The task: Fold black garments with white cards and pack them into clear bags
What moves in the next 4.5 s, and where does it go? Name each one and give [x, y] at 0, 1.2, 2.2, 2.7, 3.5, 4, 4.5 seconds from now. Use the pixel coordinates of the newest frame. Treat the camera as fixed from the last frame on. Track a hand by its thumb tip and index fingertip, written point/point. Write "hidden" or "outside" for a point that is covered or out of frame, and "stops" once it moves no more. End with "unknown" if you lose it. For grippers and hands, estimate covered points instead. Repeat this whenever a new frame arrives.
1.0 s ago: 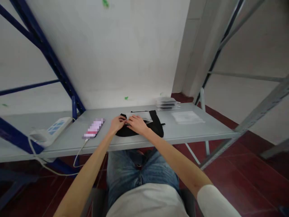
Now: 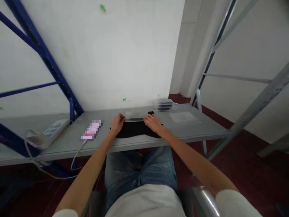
left hand: [124, 119]/[125, 118] [131, 134]/[131, 126] stops
right hand: [146, 121]/[145, 122] [140, 134]/[141, 125] stops

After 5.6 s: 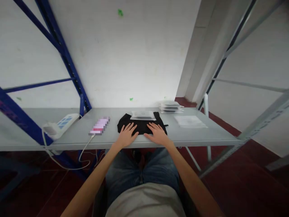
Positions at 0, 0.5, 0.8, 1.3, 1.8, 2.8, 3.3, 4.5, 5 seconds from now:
clear bag containing a black garment: [143, 115] [143, 115] [143, 115] [143, 115] [143, 115] [143, 115] [143, 115] [144, 115] [170, 90]

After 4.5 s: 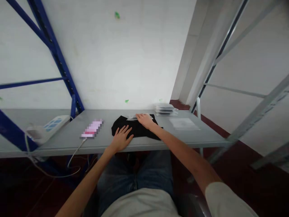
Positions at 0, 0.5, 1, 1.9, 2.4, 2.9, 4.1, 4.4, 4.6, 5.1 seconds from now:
clear bag containing a black garment: [140, 118] [165, 93] [162, 103] [167, 103] stops
black garment: [138, 128] [138, 128] [138, 128] [139, 125] [137, 128] [138, 127] [136, 125] [136, 124] [137, 124] [141, 123]
left hand: [132, 135]/[132, 128] [132, 136]/[132, 128] [133, 136]/[132, 129] [131, 116]/[131, 111] [121, 118]/[121, 117] [123, 122]/[123, 118] [120, 117]/[117, 118] [121, 124]/[116, 124] [122, 123]/[117, 121] [125, 115]/[121, 111]
right hand: [141, 119]/[136, 115] [168, 97]/[164, 91] [167, 107]/[164, 103] [154, 115]/[151, 113] [155, 127]/[150, 125] [158, 136]/[153, 133] [156, 118]/[156, 120] [155, 117]/[154, 117] [139, 121]/[138, 119] [118, 134]/[126, 122]

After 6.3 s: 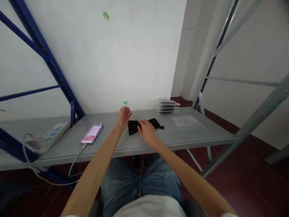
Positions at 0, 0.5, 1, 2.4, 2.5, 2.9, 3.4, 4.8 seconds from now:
black garment: [144, 125] [148, 125] [141, 124] [144, 128] [143, 128] [141, 132] stops
clear bag with white card: [186, 122] [186, 122] [186, 122] [186, 122] [186, 122] [152, 121] [139, 126] [140, 125]
left hand: [127, 108]/[127, 109] [122, 131]/[119, 128] [143, 127]/[132, 120] [138, 134]/[141, 128] [138, 135]/[140, 128] [132, 137]/[133, 126] [127, 132]/[127, 132] [123, 131]/[123, 132]
right hand: [138, 126]/[137, 123] [130, 123]/[130, 121] [137, 117]/[138, 115] [178, 127]/[179, 122] [180, 129]/[180, 127] [158, 123]/[156, 121] [151, 131]/[147, 129] [156, 124]/[155, 126]

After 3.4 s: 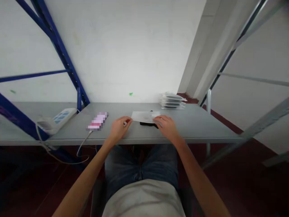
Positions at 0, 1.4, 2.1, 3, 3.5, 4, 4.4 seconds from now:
clear bag with white card: [145, 117] [146, 116] [145, 115] [139, 111] [135, 111] [138, 118] [137, 113]
left hand: [132, 121]/[133, 122] [129, 120]/[128, 121] [134, 126]/[134, 127] [133, 122]/[134, 122] [131, 123]/[135, 121] [131, 122]/[133, 115] [133, 123]/[136, 116]
right hand: [156, 123]/[152, 121] [162, 117]/[161, 118] [161, 119]/[155, 116] [138, 120]/[137, 115] [135, 121]/[133, 117] [150, 121]/[155, 122] [153, 125]/[155, 123]

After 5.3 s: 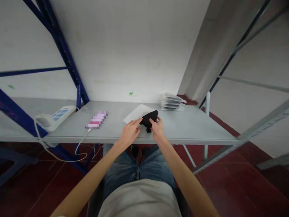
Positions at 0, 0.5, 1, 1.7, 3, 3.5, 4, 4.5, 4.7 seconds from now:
black garment: [149, 119] [140, 121] [140, 124] [140, 120] [142, 118] [145, 117] [144, 114] stops
clear bag with white card: [138, 115] [137, 117] [137, 117] [140, 117] [141, 116] [143, 114] [144, 111] stops
left hand: [137, 128]/[143, 118] [130, 125]/[136, 118] [135, 125]/[136, 123] [135, 121]/[135, 122] [125, 119]/[127, 121] [129, 117]/[130, 119] [133, 113]/[132, 116] [131, 117]/[131, 113] [134, 127]/[134, 119]
right hand: [150, 119]/[154, 114] [145, 123]/[147, 119] [144, 125]/[144, 121] [145, 122]/[145, 121] [127, 122]/[126, 121] [131, 120]/[129, 120] [157, 117]/[155, 119] [151, 122]/[151, 118] [146, 127]/[147, 121]

